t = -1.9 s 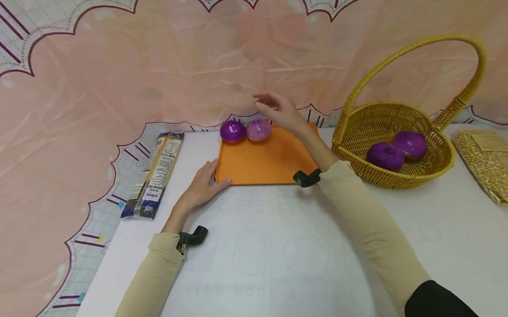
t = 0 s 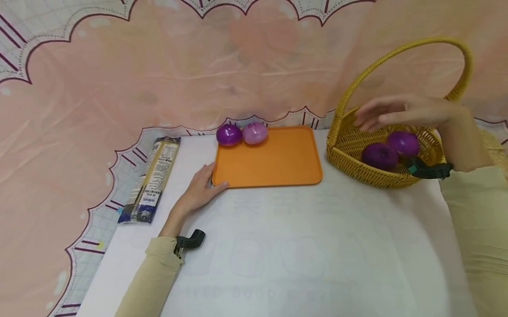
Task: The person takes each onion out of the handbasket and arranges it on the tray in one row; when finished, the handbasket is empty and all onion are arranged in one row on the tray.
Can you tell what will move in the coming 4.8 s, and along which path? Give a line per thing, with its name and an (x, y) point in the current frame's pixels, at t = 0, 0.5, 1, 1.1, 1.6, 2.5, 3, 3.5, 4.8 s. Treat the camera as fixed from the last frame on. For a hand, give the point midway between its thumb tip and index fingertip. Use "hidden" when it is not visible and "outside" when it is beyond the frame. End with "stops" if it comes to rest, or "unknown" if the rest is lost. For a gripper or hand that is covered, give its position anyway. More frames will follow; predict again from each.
purple onion: (379, 157) (379, 157) (379, 157) (379, 157) (379, 157) (368, 157) (364, 155) (363, 135) (370, 132)
right hand: (362, 117) (363, 125) (359, 134) (360, 134) (359, 144) (355, 155) (348, 152) (350, 130) (355, 125)

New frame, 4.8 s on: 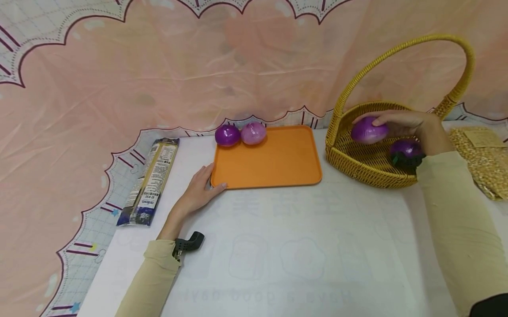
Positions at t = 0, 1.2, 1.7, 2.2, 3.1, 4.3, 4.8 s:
purple onion: (369, 130) (379, 125) (356, 135) (312, 130) (294, 121) (281, 126) (281, 129)
right hand: (355, 124) (373, 118) (347, 127) (303, 122) (285, 112) (273, 118) (272, 122)

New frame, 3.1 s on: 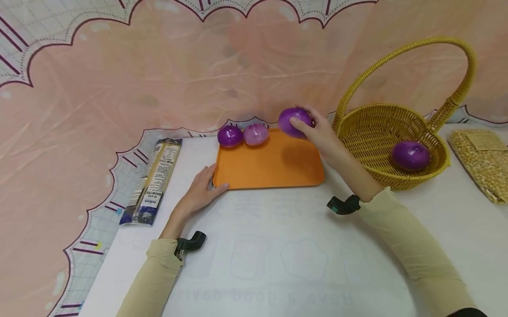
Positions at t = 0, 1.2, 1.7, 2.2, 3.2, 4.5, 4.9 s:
purple onion: (296, 122) (283, 127) (283, 130) stops
right hand: (287, 113) (275, 119) (275, 123) (273, 124) (273, 124) (279, 135) (281, 137)

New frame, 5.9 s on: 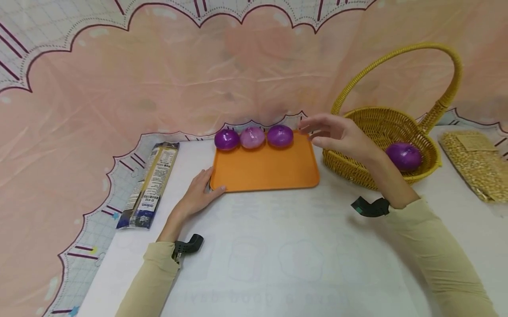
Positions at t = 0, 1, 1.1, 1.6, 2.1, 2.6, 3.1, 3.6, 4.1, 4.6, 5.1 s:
purple onion: (404, 157) (404, 157) (404, 157) (404, 157) (404, 157) (399, 160) (390, 161) (381, 162) (376, 162) stops
right hand: (302, 132) (355, 130) (358, 127) (371, 131) (376, 136) (375, 148) (373, 152) (370, 153) (367, 155) stops

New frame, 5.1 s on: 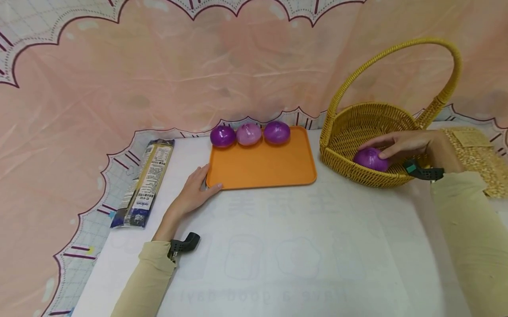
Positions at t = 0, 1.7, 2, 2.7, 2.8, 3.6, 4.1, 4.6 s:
purple onion: (371, 159) hidden (389, 120) (296, 122) (291, 124) (301, 126) (301, 127) (297, 130)

